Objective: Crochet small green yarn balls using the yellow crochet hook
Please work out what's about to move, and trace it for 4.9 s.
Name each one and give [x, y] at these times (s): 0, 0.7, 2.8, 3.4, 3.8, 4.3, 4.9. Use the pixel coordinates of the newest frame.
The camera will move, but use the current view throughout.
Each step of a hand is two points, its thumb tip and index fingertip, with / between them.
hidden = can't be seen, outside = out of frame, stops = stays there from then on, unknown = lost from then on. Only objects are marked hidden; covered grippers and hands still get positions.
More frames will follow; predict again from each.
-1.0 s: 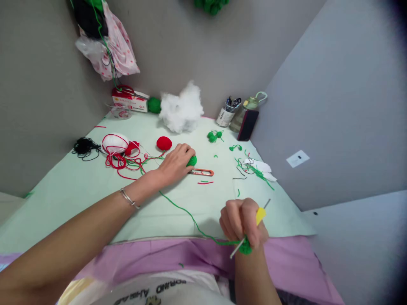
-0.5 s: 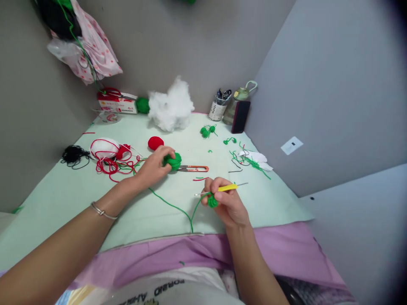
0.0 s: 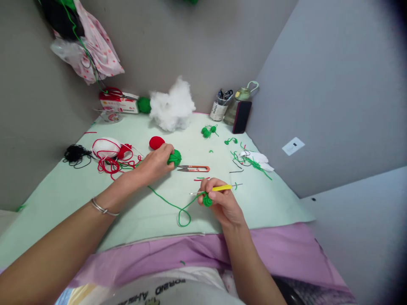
yellow crochet hook: [220, 188] [218, 189] [216, 186] [215, 195] [209, 195] [212, 192] [217, 190]
small green crochet piece: [207, 200] [206, 201] [200, 192] [191, 197] [182, 189] stops
green yarn ball: [174, 158] [171, 155] [184, 134] stops
left hand: [171, 164]/[174, 158] [161, 158]/[167, 156] [159, 151]/[161, 142] [179, 187]/[194, 188] [181, 184]/[190, 176] [184, 189]/[188, 174] [184, 188]/[186, 175]
right hand: [208, 193]/[209, 194] [206, 194]/[206, 194] [202, 184]/[205, 184] [193, 194]/[197, 191] [191, 188]/[186, 184] [195, 187]/[190, 186] [205, 185]/[196, 186]

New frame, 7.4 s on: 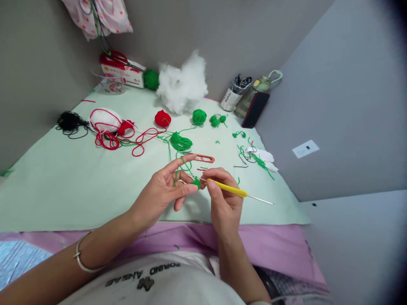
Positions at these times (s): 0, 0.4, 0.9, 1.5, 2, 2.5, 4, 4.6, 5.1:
yellow crochet hook: [228, 188] [230, 177] [240, 183] [229, 202] [231, 185] [236, 175] [233, 184] [239, 181] [239, 184]
left hand: [198, 186]/[196, 158] [197, 179]/[198, 159] [195, 180]/[197, 160] [200, 187]/[198, 162] [199, 180]/[197, 158] [197, 179]/[198, 161] [196, 179]/[197, 162] [193, 180]/[195, 180] [192, 179]/[194, 180]
right hand: [209, 180]/[205, 175] [219, 174]/[210, 175] [221, 180]/[209, 181] [206, 189]/[197, 186] [210, 179]/[205, 177] [223, 172]/[214, 178] [213, 178]/[204, 177] [222, 175]/[213, 174] [222, 178]/[213, 178]

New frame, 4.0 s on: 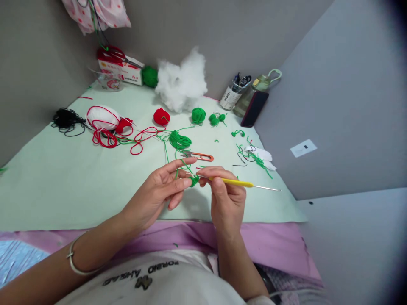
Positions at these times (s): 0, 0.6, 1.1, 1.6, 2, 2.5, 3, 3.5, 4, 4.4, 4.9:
yellow crochet hook: [233, 182] [239, 180] [239, 182] [240, 188] [233, 191] [236, 179] [239, 196] [217, 211] [224, 194] [230, 183] [236, 178]
left hand: [196, 177]/[197, 161] [193, 178]/[194, 179] [192, 178]/[194, 178] [193, 177]/[193, 178] [199, 182]/[199, 175] [196, 180]/[196, 162] [195, 182]/[193, 161] [197, 178]/[197, 165] [197, 177]/[197, 162] [196, 176]/[198, 160] [194, 181]/[198, 165]
right hand: [213, 177]/[205, 175] [222, 174]/[213, 173] [222, 177]/[213, 177] [219, 179]/[209, 181] [212, 181]/[202, 179] [220, 176]/[210, 176] [214, 189]/[203, 186] [201, 190]/[192, 181] [201, 181]/[193, 176] [212, 176]/[204, 176] [222, 175]/[210, 178]

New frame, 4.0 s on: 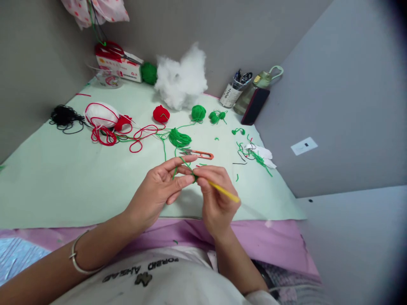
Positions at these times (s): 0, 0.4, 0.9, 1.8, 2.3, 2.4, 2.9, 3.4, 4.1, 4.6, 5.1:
yellow crochet hook: [224, 191] [230, 181] [237, 175] [237, 193] [227, 187] [233, 184] [231, 183] [236, 172] [228, 176] [226, 178] [221, 170]
small green crochet piece: [195, 178] [195, 178] [194, 180] [186, 173] [192, 178] [191, 178] [194, 177] [191, 173] [192, 175] stops
left hand: [197, 175]/[197, 160] [196, 174]/[198, 158] [194, 179]/[197, 163] [189, 173]/[192, 158] [198, 179]/[198, 159] [196, 178]/[198, 157] [200, 177]/[199, 159] [193, 170]/[194, 151] stops
right hand: [201, 179]/[193, 173] [212, 174]/[204, 174] [222, 173]/[211, 176] [215, 184]/[205, 179] [206, 179]/[197, 177] [214, 178]/[205, 176] [208, 176]/[198, 173] [221, 165]/[210, 168] [209, 170]/[202, 170] [206, 171]/[198, 170] [214, 164]/[206, 167]

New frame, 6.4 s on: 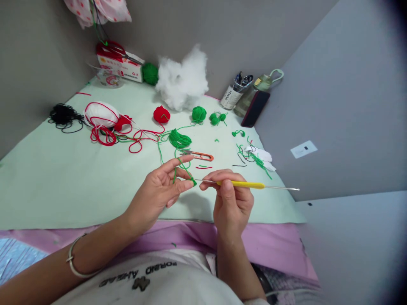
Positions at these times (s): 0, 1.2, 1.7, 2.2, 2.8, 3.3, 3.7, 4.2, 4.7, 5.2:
yellow crochet hook: [242, 184] [244, 188] [235, 184] [235, 179] [218, 220] [233, 184] [233, 181] [237, 175] [231, 181] [224, 190]
left hand: [196, 181]/[194, 157] [197, 179]/[188, 151] [199, 185]/[188, 151] [199, 183]/[188, 151] [200, 188]/[183, 147] [200, 181]/[195, 155] [198, 190]/[196, 155] [198, 185]/[199, 161] [197, 184]/[195, 155] [199, 177]/[195, 154]
right hand: [226, 179]/[214, 180] [224, 183]/[211, 183] [218, 180]/[209, 182] [224, 175]/[215, 179] [196, 195]/[188, 186] [218, 179]/[208, 179] [218, 177]/[208, 177] [227, 172]/[216, 178] [212, 176]/[202, 175] [207, 178]/[198, 173]

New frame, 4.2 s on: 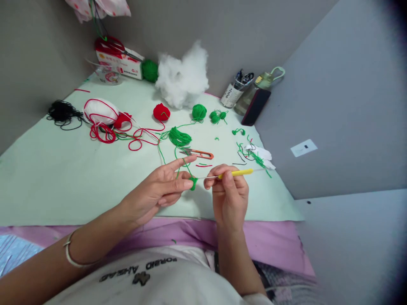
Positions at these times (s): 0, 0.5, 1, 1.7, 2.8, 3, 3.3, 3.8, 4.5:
yellow crochet hook: [237, 173] [232, 179] [225, 188] [226, 187] [234, 177] [237, 174] [243, 181] [234, 215] [233, 185]
small green crochet piece: [193, 183] [193, 176] [194, 173] [198, 178] [196, 178] [196, 179] [194, 178] [189, 176] [196, 176]
left hand: [199, 183]/[199, 159] [198, 181]/[195, 153] [200, 175]/[195, 152] [201, 175]/[202, 160] [199, 177]/[201, 158] [197, 179]/[200, 160] [197, 178]/[199, 159] [195, 179]/[193, 151] [201, 176]/[201, 156]
right hand: [227, 170]/[216, 175] [213, 174]/[202, 173] [207, 175]/[198, 171] [207, 176]/[199, 172] [218, 172]/[209, 172] [226, 169]/[215, 173] [225, 176]/[212, 178] [207, 194]/[198, 186] [207, 177]/[199, 171]

